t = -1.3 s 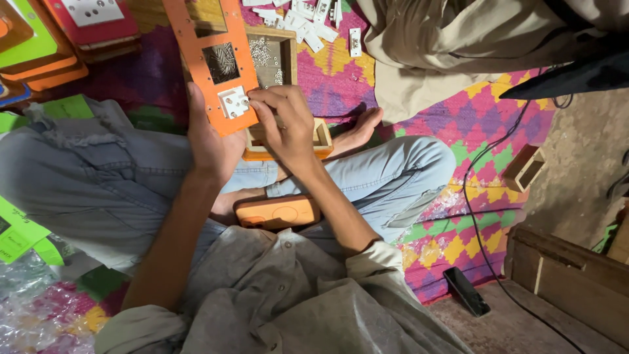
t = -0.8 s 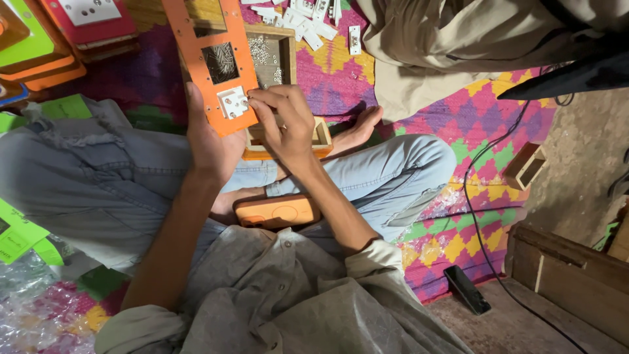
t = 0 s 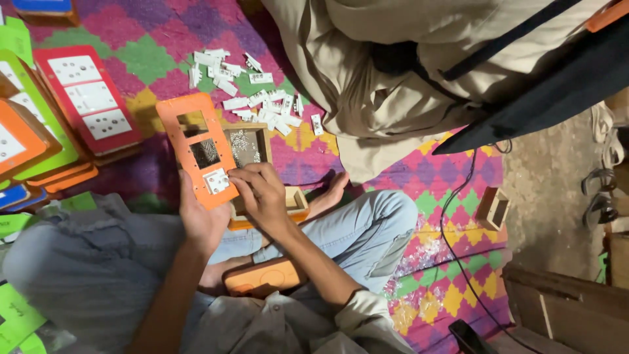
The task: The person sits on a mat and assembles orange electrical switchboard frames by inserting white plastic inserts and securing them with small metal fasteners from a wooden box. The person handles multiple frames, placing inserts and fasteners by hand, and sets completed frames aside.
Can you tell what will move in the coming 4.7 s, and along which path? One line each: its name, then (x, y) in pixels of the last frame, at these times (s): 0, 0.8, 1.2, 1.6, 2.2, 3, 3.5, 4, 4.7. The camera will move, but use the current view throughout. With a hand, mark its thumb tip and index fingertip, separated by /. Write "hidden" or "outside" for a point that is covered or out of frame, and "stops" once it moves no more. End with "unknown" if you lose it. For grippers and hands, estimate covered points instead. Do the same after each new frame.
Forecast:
left hand: (180, 173)/(205, 152) (191, 173)/(220, 156) (185, 173)/(215, 157) (184, 175)/(213, 155) (169, 176)/(199, 154) (167, 176)/(206, 155) (165, 174)/(200, 154) (168, 172)/(206, 156) (167, 168)/(207, 154)
right hand: (235, 180)/(235, 172) (242, 179)/(240, 172) (241, 182)/(239, 175) (237, 181)/(239, 173) (220, 203)/(224, 176) stops

